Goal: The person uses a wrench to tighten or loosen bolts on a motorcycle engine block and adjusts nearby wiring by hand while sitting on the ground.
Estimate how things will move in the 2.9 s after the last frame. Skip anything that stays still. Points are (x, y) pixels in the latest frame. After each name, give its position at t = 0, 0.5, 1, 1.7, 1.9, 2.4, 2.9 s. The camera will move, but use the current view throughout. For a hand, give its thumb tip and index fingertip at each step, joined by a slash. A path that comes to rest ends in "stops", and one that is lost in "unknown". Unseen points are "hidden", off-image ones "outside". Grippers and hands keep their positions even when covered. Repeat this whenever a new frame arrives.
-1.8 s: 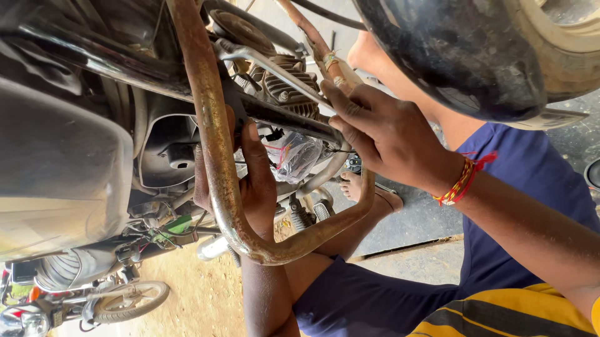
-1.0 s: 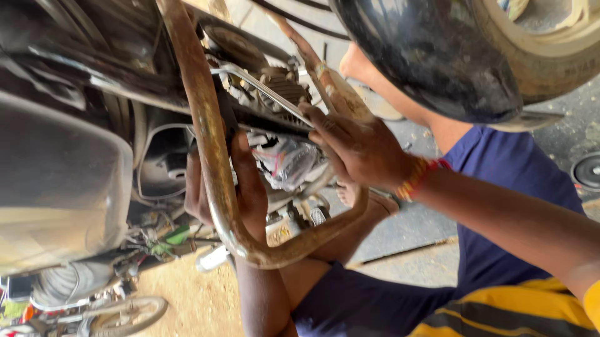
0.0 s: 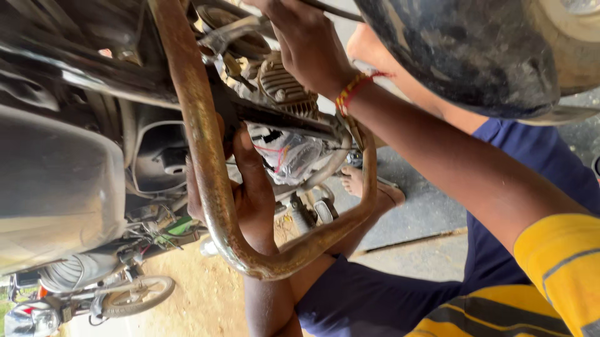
metal ring wrench: (258, 20) (274, 72) (269, 102) (289, 11) (267, 5) (253, 35) (254, 50)
left hand: (240, 134)/(209, 121) (242, 136)/(210, 124) (241, 137)/(213, 124) (242, 136)/(213, 121) (247, 141)/(218, 127) (243, 145)/(215, 132) (251, 142)/(224, 128)
right hand: (278, 23)/outside (305, 102)/(292, 53) (307, 158)/(296, 112) (290, 45)/(282, 15) (286, 45)/(273, 13) (288, 66)/(279, 46) (302, 94)/(289, 69)

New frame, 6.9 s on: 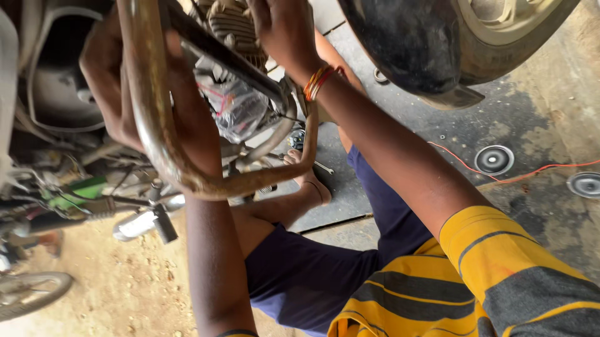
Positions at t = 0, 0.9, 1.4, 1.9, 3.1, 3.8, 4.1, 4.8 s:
metal ring wrench: hidden outside outside hidden outside (163, 10) (201, 36) (208, 42)
left hand: (170, 41)/(147, 19) (166, 21)/(151, 18) (158, 14)/(151, 17) (169, 16)/(158, 17) (157, 11)/(152, 7) (173, 26)/(158, 9) (169, 30)/(153, 12) (159, 29)/(143, 12)
right hand: outside/(249, 1) (237, 2)/outside outside outside (241, 5)/outside (196, 71)/(160, 50) (221, 20)/(206, 61) (280, 76)/(260, 87)

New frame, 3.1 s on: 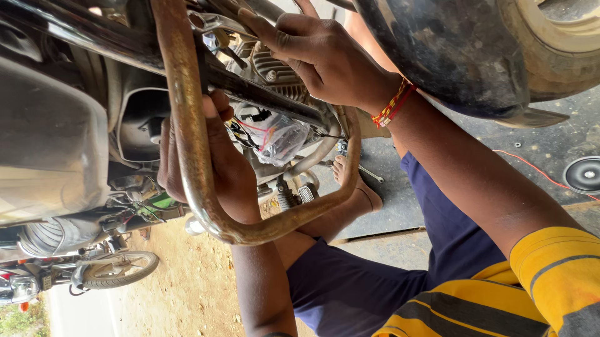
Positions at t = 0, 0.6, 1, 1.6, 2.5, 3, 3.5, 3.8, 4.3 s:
metal ring wrench: (239, 13) (208, 125) (240, 131) (248, 122) (255, 15) (267, 56) (278, 79) (271, 55) (259, 44)
left hand: (205, 98)/(201, 90) (218, 115)/(205, 99) (215, 119)/(201, 103) (207, 117)/(194, 102) (207, 105)/(203, 96) (210, 107)/(210, 101) (210, 118)/(209, 112) (206, 123)/(196, 110) (205, 120)/(191, 108)
right hand: (281, 50)/(255, 27) (235, 181)/(208, 146) (258, 115)/(245, 151) (314, 152)/(297, 148) (287, 15)/(289, 26) (293, 70)/(301, 95) (310, 99)/(310, 122) (302, 75)/(307, 95) (277, 56)/(281, 46)

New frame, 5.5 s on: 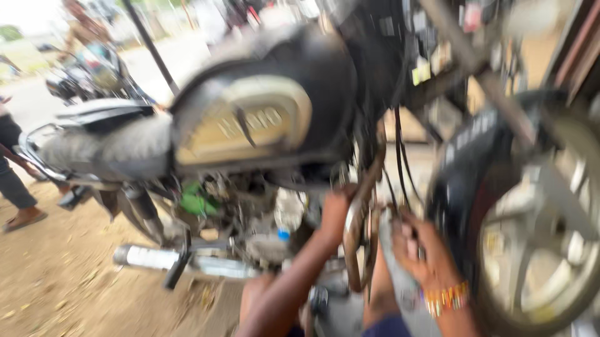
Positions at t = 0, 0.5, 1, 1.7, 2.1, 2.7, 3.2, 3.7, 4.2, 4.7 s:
metal ring wrench: (409, 229) (446, 217) (441, 197) (421, 241) (401, 250) (409, 201) (406, 172) (405, 157) (407, 177) (421, 178)
left hand: (355, 198)/(363, 183) (397, 214)/(404, 196) (392, 203)/(392, 181) (383, 203)/(382, 182) (385, 208)/(379, 177) (380, 175)/(379, 163) (393, 176)/(396, 166) (401, 176)/(394, 170) (393, 174)/(388, 170) (405, 175)/(395, 170)
right hand: (405, 211)/(408, 224) (434, 214)/(423, 210) (441, 198)/(435, 197) (416, 254)/(415, 238) (406, 257)/(399, 246) (406, 215)/(416, 195) (401, 187)/(414, 168) (400, 177)/(413, 162) (394, 214)/(417, 177) (411, 202)/(432, 181)

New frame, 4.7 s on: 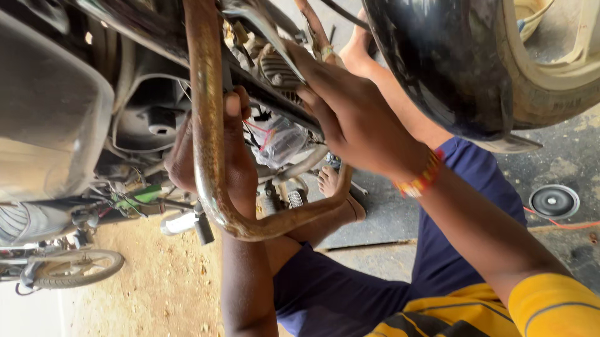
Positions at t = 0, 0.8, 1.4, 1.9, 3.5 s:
metal ring wrench: (283, 51) (277, 35) (266, 80) (318, 51) (281, 23)
left hand: (237, 95)/(228, 92) (234, 91)/(220, 81) (229, 98)/(225, 89) (226, 100)/(223, 90) (234, 87)/(225, 80)
right hand: (308, 96)/(296, 47) (312, 58)/(280, 35) (283, 128)/(284, 129) (334, 77)/(323, 95) (309, 29)/(312, 50)

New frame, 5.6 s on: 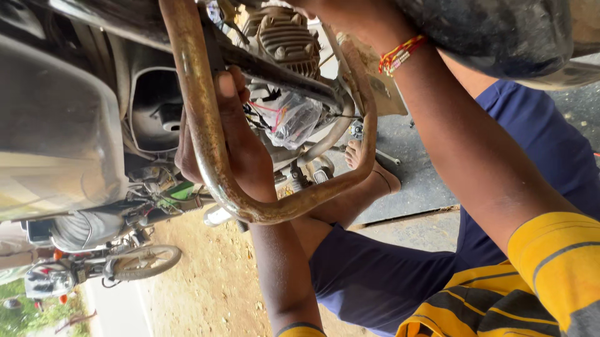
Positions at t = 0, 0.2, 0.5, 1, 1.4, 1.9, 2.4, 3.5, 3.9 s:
metal ring wrench: hidden hidden (283, 8) (279, 84) (251, 47) (262, 37) (261, 40) (268, 51) (272, 51)
left hand: (223, 79)/(218, 70) (221, 80)/(218, 71) (226, 84)/(220, 75) (227, 105)/(202, 103) (224, 85)/(218, 90) (229, 75)/(220, 76) (231, 78)/(222, 76) (282, 177)/(305, 216) (283, 172)/(302, 210)

